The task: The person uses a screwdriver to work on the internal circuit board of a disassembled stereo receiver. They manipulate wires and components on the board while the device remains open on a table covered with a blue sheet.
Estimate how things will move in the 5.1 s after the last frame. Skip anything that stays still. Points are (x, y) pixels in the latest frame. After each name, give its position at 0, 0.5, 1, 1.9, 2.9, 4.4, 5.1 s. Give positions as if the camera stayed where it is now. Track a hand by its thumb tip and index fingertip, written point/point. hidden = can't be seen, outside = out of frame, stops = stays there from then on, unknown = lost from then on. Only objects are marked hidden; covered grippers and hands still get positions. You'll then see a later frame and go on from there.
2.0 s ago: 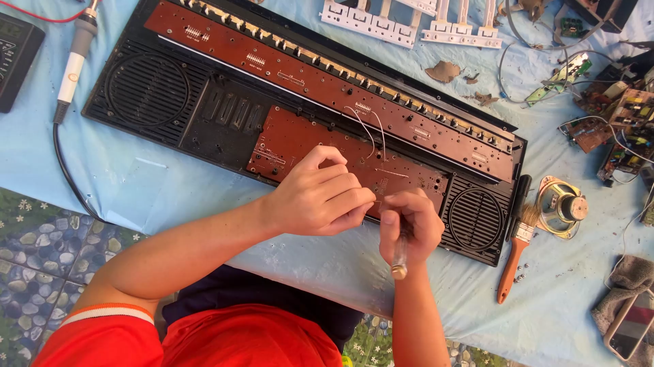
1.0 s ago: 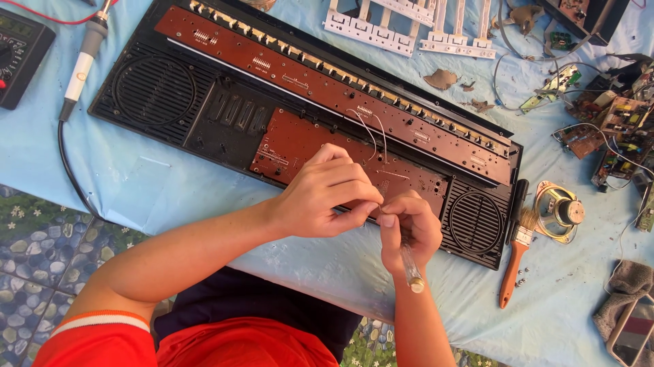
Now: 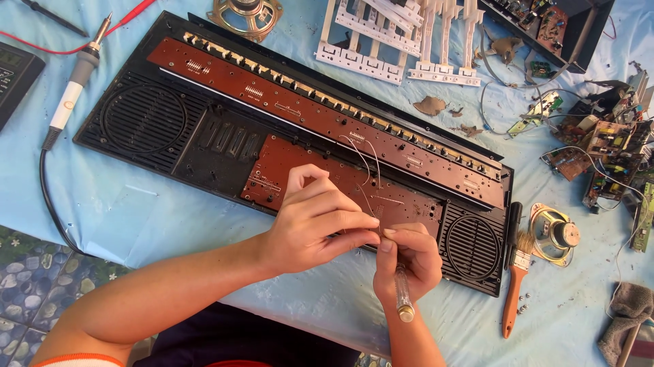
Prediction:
clear-handled screwdriver: (402, 290) (402, 292) (397, 281) (402, 288) (404, 293) (417, 302) (408, 301)
thin brown wire: (367, 202) (404, 182) (429, 187) (434, 196) (430, 199) (458, 205) (387, 246)
left hand: (378, 237)/(375, 223) (374, 235)/(381, 225) (366, 234)/(380, 229) (372, 232)/(380, 235) (373, 234)/(377, 239) (376, 257)/(369, 237) (374, 246)/(380, 247)
right hand: (389, 238)/(392, 238) (385, 238)/(388, 238) (381, 236)/(384, 238) (379, 232)/(387, 234) (381, 240)/(387, 242) (415, 248)/(418, 248) (401, 248)/(405, 243)

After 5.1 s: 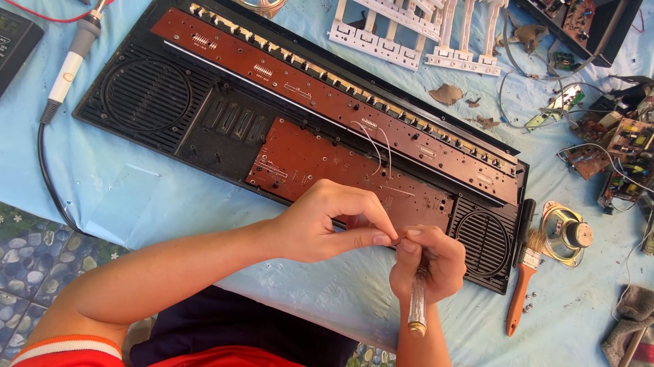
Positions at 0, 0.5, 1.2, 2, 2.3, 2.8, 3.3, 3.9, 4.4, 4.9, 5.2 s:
clear-handled screwdriver: (418, 296) (419, 294) (416, 293) (417, 298) (478, 294) (518, 238) (464, 227) (447, 201) (433, 202) (449, 215) (452, 220)
thin brown wire: (400, 239) (397, 237) (390, 232) hidden hidden (385, 220) (382, 218) (379, 216) (376, 217) stops
left hand: (388, 239)/(394, 239) (391, 238)/(394, 239) (369, 211)/(390, 222) (389, 248)/(396, 245) (358, 244)/(365, 247) (376, 217)/(376, 212) (352, 208)/(355, 216) (350, 205)/(354, 215) (352, 207)/(357, 214) (359, 205)/(358, 206) (365, 209)/(359, 207)
right hand: (414, 241)/(418, 236) (409, 239)/(407, 234) (413, 241)/(406, 233) (400, 249)/(386, 245) (463, 298)/(446, 228) (516, 239)/(493, 221) (491, 232)/(443, 231) (451, 202)/(423, 200) (439, 203)/(413, 202) (478, 225)/(436, 209) (480, 233)/(437, 215)

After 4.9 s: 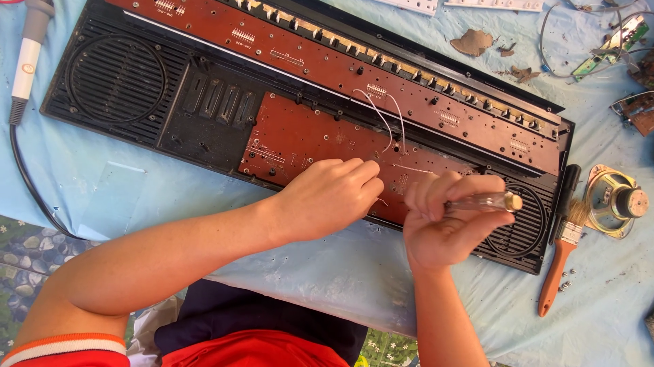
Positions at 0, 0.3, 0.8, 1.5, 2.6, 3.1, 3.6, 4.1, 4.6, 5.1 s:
clear-handled screwdriver: (472, 204) (477, 209) (459, 208) (440, 209) (435, 203) (433, 202) (429, 192) (441, 200) (450, 204) (453, 199)
thin brown wire: (381, 201) (382, 199) (380, 201) (379, 198) hidden (313, 244) (305, 238) (306, 236) (296, 251) (314, 261)
left hand: (366, 189)/(365, 190) (372, 194)/(366, 192) (366, 195)/(363, 195) (363, 196)/(358, 198) (365, 199)/(365, 192) (367, 197)/(365, 189) (363, 198)/(355, 197) (367, 202)/(364, 196) (349, 199)/(351, 209) (351, 195)/(357, 204)
right hand: (510, 216)/(456, 196) (512, 226)/(458, 203) (495, 225)/(437, 210) (474, 224)/(419, 205) (470, 225)/(411, 211) (463, 225)/(409, 208) (451, 208)/(401, 201) (473, 216)/(417, 205) (487, 224)/(426, 206) (489, 217)/(426, 202)

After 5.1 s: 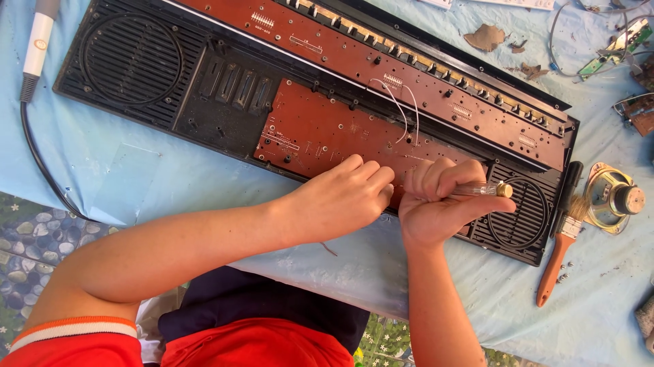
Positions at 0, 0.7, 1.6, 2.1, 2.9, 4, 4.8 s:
clear-handled screwdriver: (470, 190) (449, 195) (435, 196) (454, 182) (451, 185) (429, 181) (475, 177)
thin brown wire: (328, 249) (333, 252) (335, 250) (333, 253) (331, 253) (338, 255) (341, 248)
left hand: (365, 185)/(371, 194) (364, 186)/(369, 198) (364, 186)/(375, 191) (373, 196)/(377, 193) (375, 202)/(378, 197) (376, 206)/(370, 205) (375, 196)/(375, 196)
right hand: (506, 207)/(442, 192) (481, 216)/(420, 201) (471, 220)/(410, 200) (485, 201)/(424, 194) (478, 203)/(418, 195) (455, 202)/(408, 198) (515, 189)/(446, 186)

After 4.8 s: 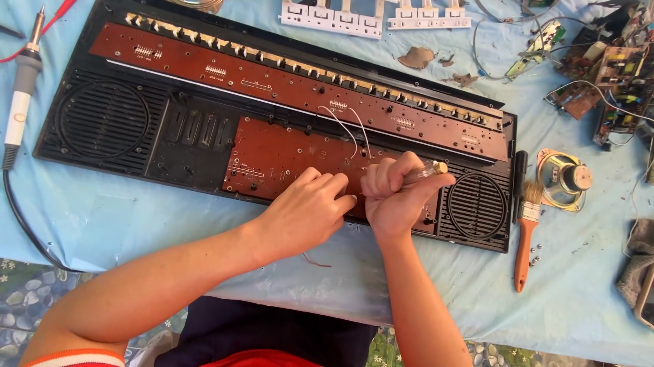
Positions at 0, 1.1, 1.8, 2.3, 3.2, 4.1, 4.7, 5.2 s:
clear-handled screwdriver: (417, 175) (395, 186) (398, 183) (388, 188) (386, 190) (383, 189) (414, 185) (409, 172)
thin brown wire: (315, 262) (313, 260) (309, 257) (309, 249) (308, 245) (307, 243) (301, 244) (302, 244)
left hand: (339, 208)/(340, 208) (341, 207)/(337, 203) (348, 199)/(339, 197) (358, 211)/(328, 217) (354, 210)/(322, 218) (350, 209)/(323, 217) (354, 199)/(346, 199) (354, 198)/(351, 200)
right hand: (451, 180)/(396, 188) (420, 200)/(375, 200) (420, 196)/(373, 201) (406, 201)/(370, 204) (396, 203)/(367, 205) (394, 203)/(365, 203) (452, 197)/(391, 196) (388, 162)/(375, 181)

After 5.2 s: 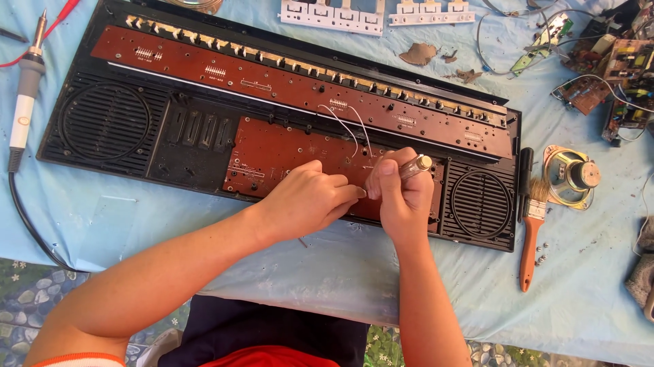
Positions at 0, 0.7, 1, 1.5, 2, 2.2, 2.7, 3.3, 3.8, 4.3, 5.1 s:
clear-handled screwdriver: (409, 169) (437, 158) (435, 156) (419, 137) (399, 143) (400, 145) (391, 155) (402, 160) (449, 188) (482, 220) (427, 237)
thin brown wire: (302, 243) (301, 240) (301, 239) (306, 240) (305, 246) (305, 249) hidden hidden (368, 186) hidden hidden
left hand: (354, 197)/(352, 198) (346, 194)/(349, 201) (347, 193)/(350, 199) (357, 195)/(355, 202) (356, 200)/(350, 204) (335, 198)/(341, 208) (351, 221)/(338, 218) (372, 190)/(333, 209) (361, 188)/(355, 188) (352, 190)/(358, 188) (337, 192)/(352, 199)
right hand: (387, 160)/(375, 179) (446, 156)/(406, 174) (442, 154)/(405, 171) (417, 139)/(391, 166) (390, 142)/(375, 175) (390, 145)/(384, 175) (381, 154)/(374, 179) (396, 158)/(374, 180) (460, 191)/(424, 186) (543, 224)/(464, 204) (407, 199)/(390, 214)

